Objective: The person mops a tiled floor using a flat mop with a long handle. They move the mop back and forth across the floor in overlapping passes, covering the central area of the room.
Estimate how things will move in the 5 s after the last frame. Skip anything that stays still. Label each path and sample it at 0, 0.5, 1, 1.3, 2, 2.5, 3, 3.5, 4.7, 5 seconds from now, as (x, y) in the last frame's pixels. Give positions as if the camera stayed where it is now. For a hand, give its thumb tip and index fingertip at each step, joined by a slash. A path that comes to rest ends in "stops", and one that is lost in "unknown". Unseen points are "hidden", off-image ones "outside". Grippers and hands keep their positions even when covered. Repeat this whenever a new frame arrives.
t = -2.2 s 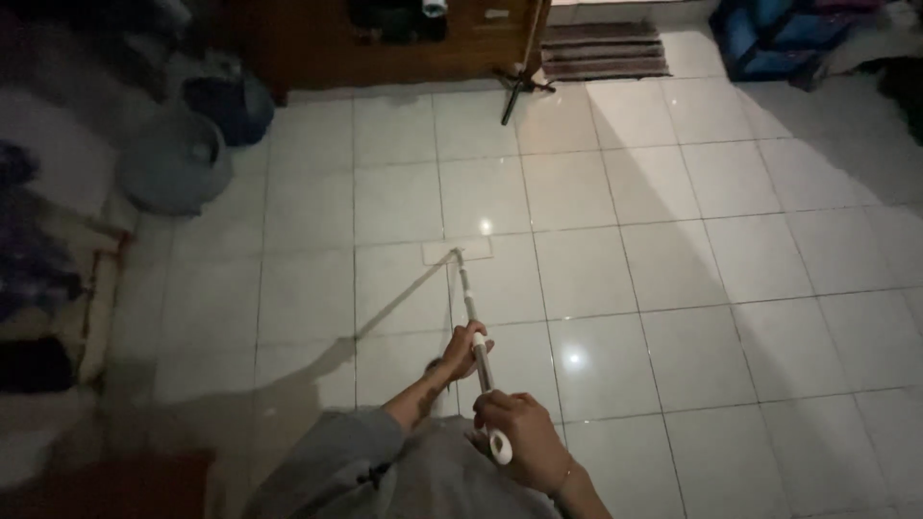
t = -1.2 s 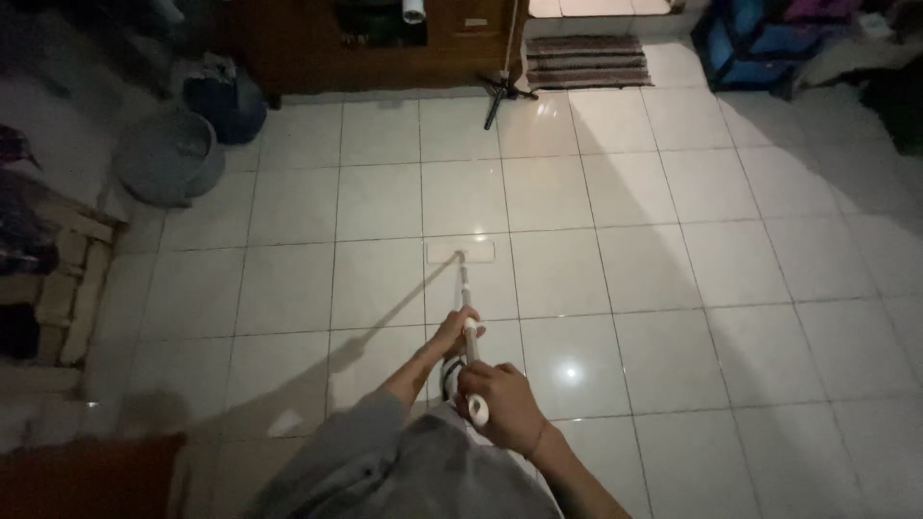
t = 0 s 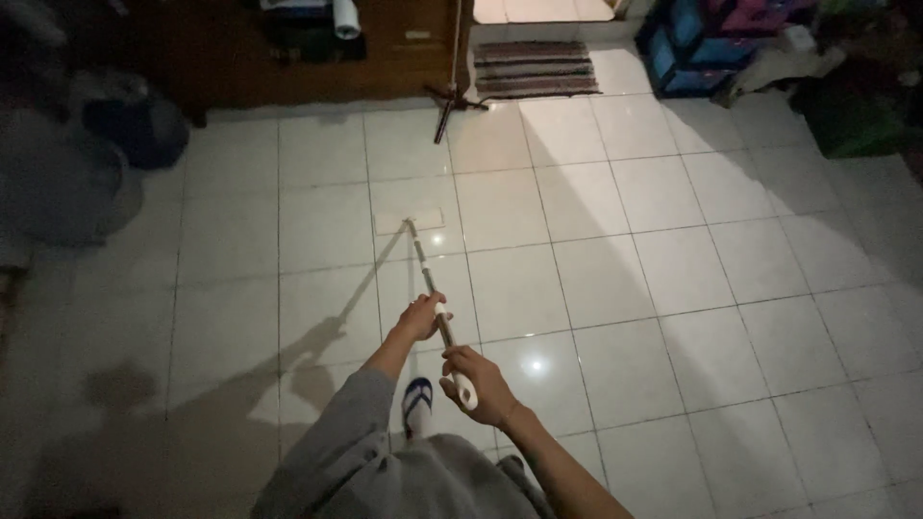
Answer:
long-handled flat mop: (428, 278) (467, 367) (455, 320) (444, 257) (435, 184) (426, 221) (425, 293) (415, 331) (377, 217) (371, 213)
left hand: (440, 321)/(446, 301) (492, 399)/(485, 388) (477, 346)/(470, 338) (465, 295)/(458, 289) (448, 234)/(450, 216) (445, 266)/(440, 257) (445, 331)/(443, 326) (435, 367)/(431, 351) (390, 263)/(397, 244) (381, 262)/(389, 240)
right hand: (439, 378)/(445, 374) (516, 516)/(512, 512) (483, 437)/(480, 432) (467, 355)/(463, 351) (455, 265)/(454, 259) (435, 302)/(438, 301) (442, 415)/(440, 409) (424, 458)/(421, 448) (382, 303)/(390, 302) (381, 296)/(380, 293)

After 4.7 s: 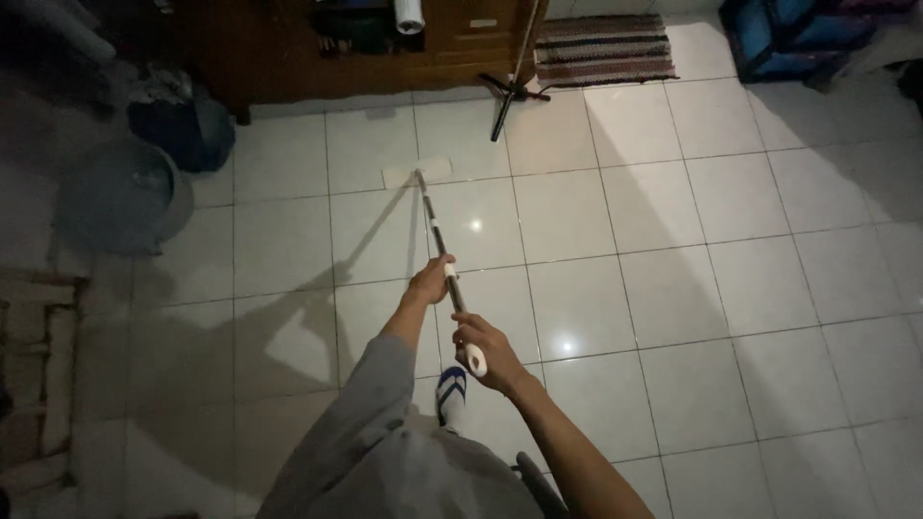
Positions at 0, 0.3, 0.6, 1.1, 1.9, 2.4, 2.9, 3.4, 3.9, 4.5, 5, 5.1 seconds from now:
long-handled flat mop: (438, 238) (432, 233) (425, 241) (404, 331) (364, 345) (275, 296) (244, 306) (282, 377) (331, 422) (247, 447) (268, 485) (280, 495)
left hand: (447, 283)/(454, 260) (438, 281)/(446, 257) (438, 285)/(442, 271) (420, 350)/(427, 349) (393, 374)/(393, 346) (317, 314)/(323, 303) (284, 316)/(297, 314) (346, 379)/(340, 368) (383, 405)/(374, 399) (319, 431)/(299, 419) (337, 459)/(328, 452) (354, 463)/(342, 457)
right hand: (450, 345)/(457, 342) (448, 335)/(445, 331) (442, 357)/(435, 349) (416, 473)/(412, 464) (375, 484)/(370, 469) (296, 396)/(299, 398) (288, 397)/(284, 391) (363, 437)/(344, 436) (434, 452)/(414, 461) (324, 488)/(323, 486) outside outside

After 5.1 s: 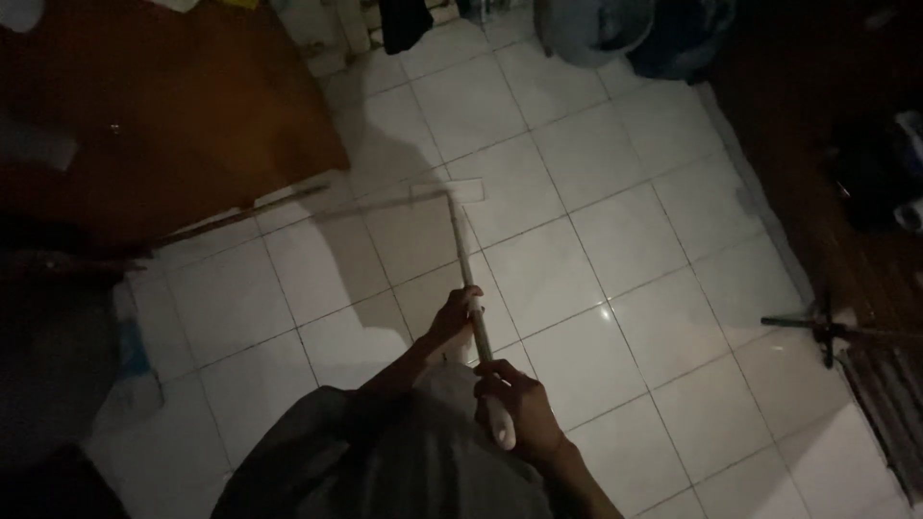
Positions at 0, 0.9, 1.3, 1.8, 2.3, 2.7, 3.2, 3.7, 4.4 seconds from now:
long-handled flat mop: (464, 265) (472, 297) (498, 210) (513, 163) (489, 281) (441, 448) (561, 363) (683, 265) (607, 337)
left hand: (483, 309)/(482, 294) (481, 336)/(485, 322) (492, 259)/(501, 248) (494, 219)/(509, 208) (471, 327)/(482, 311) (405, 485)/(430, 484) (532, 376)/(536, 365) (634, 286)/(634, 283) (557, 349)/(561, 345)
right hand: (480, 406)/(475, 394) (458, 430)/(458, 439) (470, 315)/(468, 309) (468, 271)/(466, 253) (418, 420)/(418, 400) outside (476, 493)/(482, 482) (634, 344)/(629, 336) (523, 447)/(529, 437)

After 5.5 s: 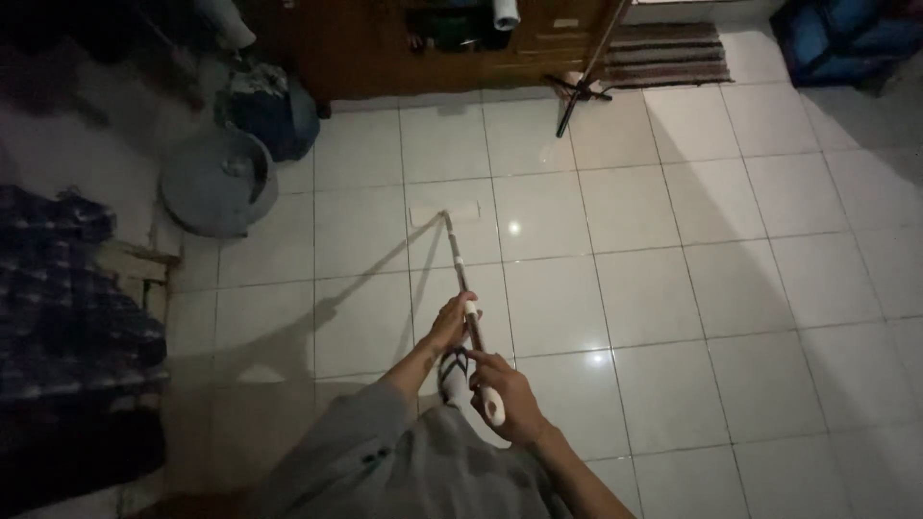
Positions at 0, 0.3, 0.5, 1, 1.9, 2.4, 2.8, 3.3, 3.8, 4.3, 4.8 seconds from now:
long-handled flat mop: (460, 275) (460, 243) (462, 247) (479, 334) (524, 453) (519, 354) (515, 316) (522, 374) (560, 496) (563, 471) (555, 360)
left hand: (480, 316)/(476, 300) (473, 284)/(472, 277) (478, 292)/(476, 277) (496, 371)/(492, 354) (531, 466)/(530, 452) (523, 382)/(521, 363) (508, 355)/(521, 325) (530, 394)/(531, 378) (570, 503)/(569, 487) (572, 478)/(570, 462) (561, 384)/(559, 364)
right hand: (475, 394)/(473, 392) (473, 366)/(466, 354) (472, 382)/(471, 359) (501, 500)/(499, 484) outside (532, 511)/(530, 502) (519, 450)/(531, 444) outside outside outside (570, 500)/(572, 500)

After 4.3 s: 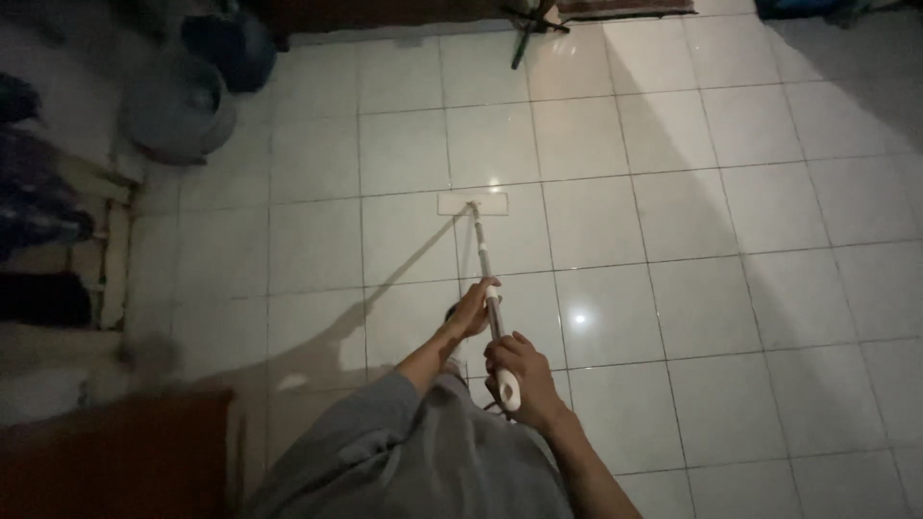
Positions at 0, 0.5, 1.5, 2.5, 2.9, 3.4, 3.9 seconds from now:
long-handled flat mop: (485, 264) (485, 189) (527, 215) (523, 171) (537, 197) (522, 214) (473, 210)
left hand: (500, 298)/(500, 285) (497, 232)/(496, 216) (535, 270)/(538, 247) (529, 211)/(531, 194) (545, 248)/(546, 225) (530, 265)/(530, 233) (476, 258)/(482, 223)
right hand: (489, 373)/(492, 374) (487, 276)/(488, 274) (551, 325)/(548, 313) (537, 247)/(539, 245) (564, 285)/(572, 285) (541, 291)/(546, 291) (479, 291)/(486, 287)

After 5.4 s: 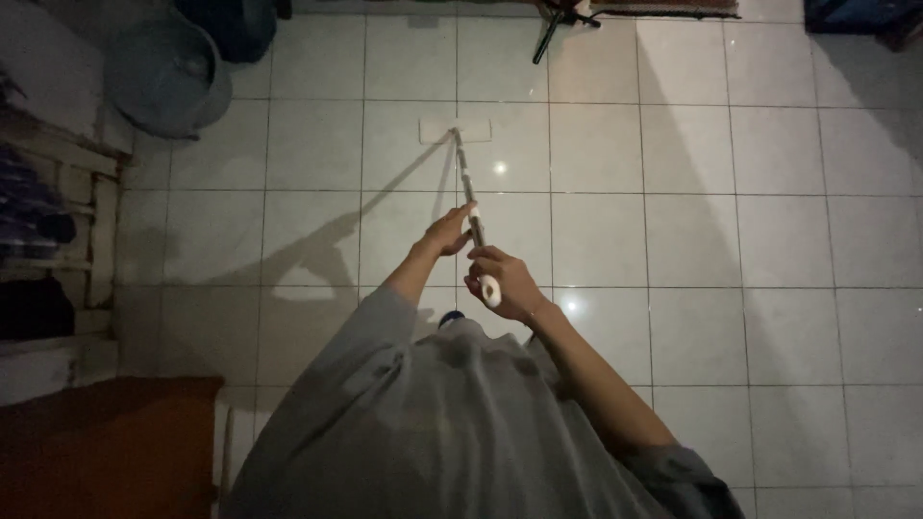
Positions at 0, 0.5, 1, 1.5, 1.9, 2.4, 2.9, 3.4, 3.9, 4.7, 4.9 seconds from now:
long-handled flat mop: (469, 189) (457, 221) (421, 152) (416, 136) (415, 152) (401, 119) (400, 99) (412, 162) (450, 254) (431, 235) (414, 192)
left hand: (471, 235)/(474, 201) (476, 269)/(474, 241) (443, 198)/(438, 165) (438, 161)/(433, 158) (436, 208)/(436, 184) (422, 167)/(421, 143) (419, 161)/(417, 130) (437, 216)/(438, 190) (468, 295)/(463, 266) (455, 299)/(446, 251) (431, 248)/(433, 208)
right hand: (466, 279)/(475, 279) (457, 317)/(470, 320) (420, 228)/(424, 226) (418, 220)/(424, 220) (425, 245)/(416, 236) (404, 173)/(408, 177) (403, 170)/(406, 167) (419, 267)/(428, 244) (461, 391)/(468, 370) (449, 356)/(446, 347) (426, 288)/(433, 285)

